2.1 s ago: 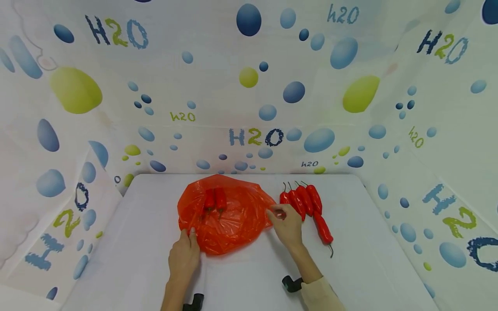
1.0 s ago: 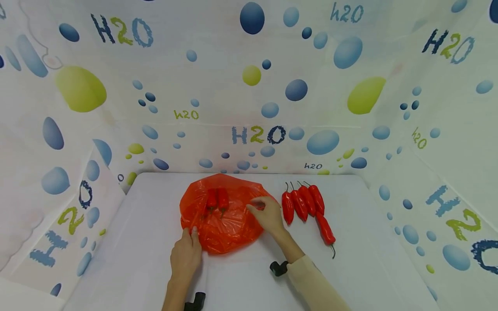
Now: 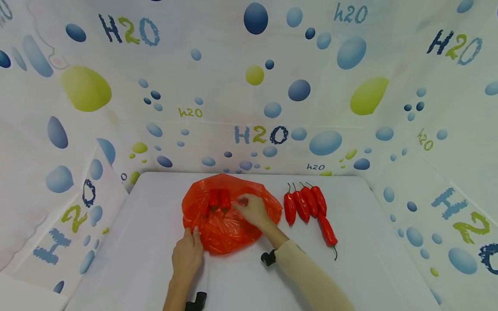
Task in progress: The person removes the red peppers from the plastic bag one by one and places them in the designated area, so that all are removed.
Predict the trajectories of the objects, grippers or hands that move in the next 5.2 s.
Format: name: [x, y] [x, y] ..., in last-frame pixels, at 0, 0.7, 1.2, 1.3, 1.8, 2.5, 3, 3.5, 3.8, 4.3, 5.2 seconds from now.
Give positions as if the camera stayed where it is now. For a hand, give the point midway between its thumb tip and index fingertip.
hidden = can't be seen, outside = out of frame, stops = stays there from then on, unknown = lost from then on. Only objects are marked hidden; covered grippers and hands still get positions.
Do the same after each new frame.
red chili pepper: [225, 199] [225, 199] [224, 195] [224, 195] [224, 195] [227, 196] [229, 197] [232, 198] [233, 199] [235, 200] [242, 203]
right hand: [230, 202] [222, 202] [221, 203] [221, 203] [222, 203] [227, 205] [228, 206] [232, 206] [233, 207] [236, 209] [242, 214]

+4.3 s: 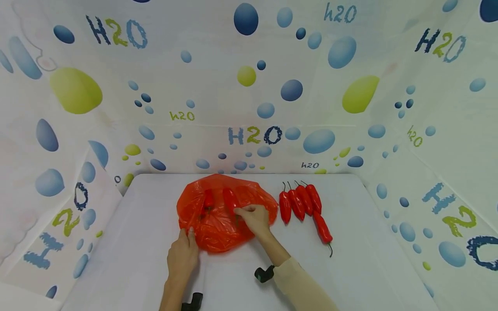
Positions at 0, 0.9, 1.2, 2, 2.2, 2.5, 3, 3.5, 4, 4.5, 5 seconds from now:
red chili pepper: [230, 201] [237, 204] [240, 205] [251, 208] [252, 209] [254, 209] [260, 209] [267, 211] [275, 213] [285, 215] [292, 217]
right hand: [231, 210] [238, 215] [241, 216] [251, 219] [253, 220] [255, 220] [261, 220] [267, 221] [275, 224] [283, 226] [291, 229]

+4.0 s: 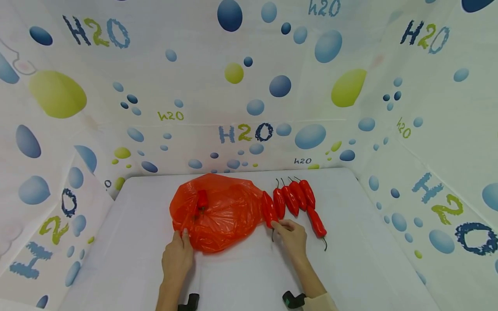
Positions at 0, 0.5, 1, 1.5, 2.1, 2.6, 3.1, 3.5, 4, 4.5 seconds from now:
red chili pepper: [268, 210] [279, 211] [286, 213] [293, 216] [299, 219] [305, 221] stops
right hand: [268, 221] [277, 223] [285, 225] [292, 228] [298, 230] [303, 232] [308, 233] stops

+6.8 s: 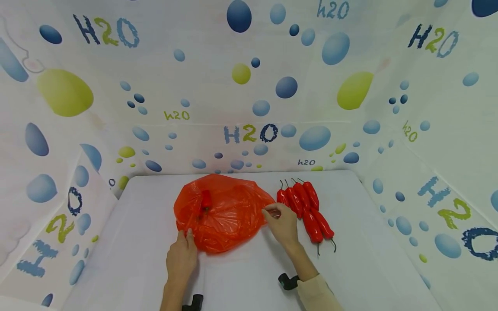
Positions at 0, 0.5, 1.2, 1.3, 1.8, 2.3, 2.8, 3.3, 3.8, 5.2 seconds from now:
right hand: [258, 210] [244, 209] [227, 207] [225, 207] [217, 207] [209, 206] [207, 204] [203, 207] stops

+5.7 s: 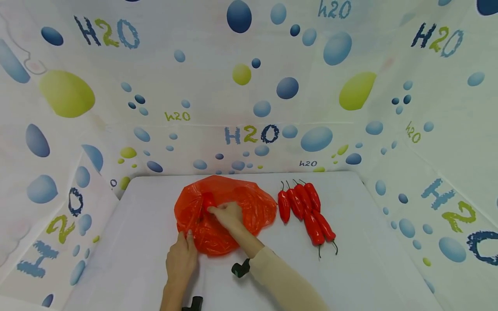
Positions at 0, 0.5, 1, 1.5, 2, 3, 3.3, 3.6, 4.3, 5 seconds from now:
red chili pepper: [208, 201] [213, 201] [220, 203] [225, 205] [228, 208] [245, 213] [253, 214] [261, 217] [276, 220] [288, 223]
right hand: [205, 210] [211, 210] [218, 215] [223, 217] [226, 219] [242, 225] [250, 226] [257, 229] [272, 232] [284, 237]

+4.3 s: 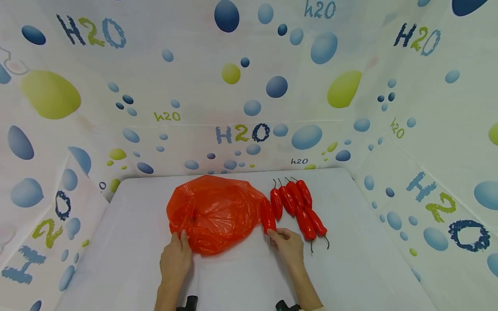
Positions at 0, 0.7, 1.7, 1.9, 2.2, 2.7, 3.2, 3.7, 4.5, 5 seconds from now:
red chili pepper: [268, 217] [280, 220] [290, 225] [292, 227] stops
right hand: [265, 230] [276, 234] [286, 238] [290, 240] [291, 242] [292, 241] [293, 237] [270, 223] [237, 213] [226, 213]

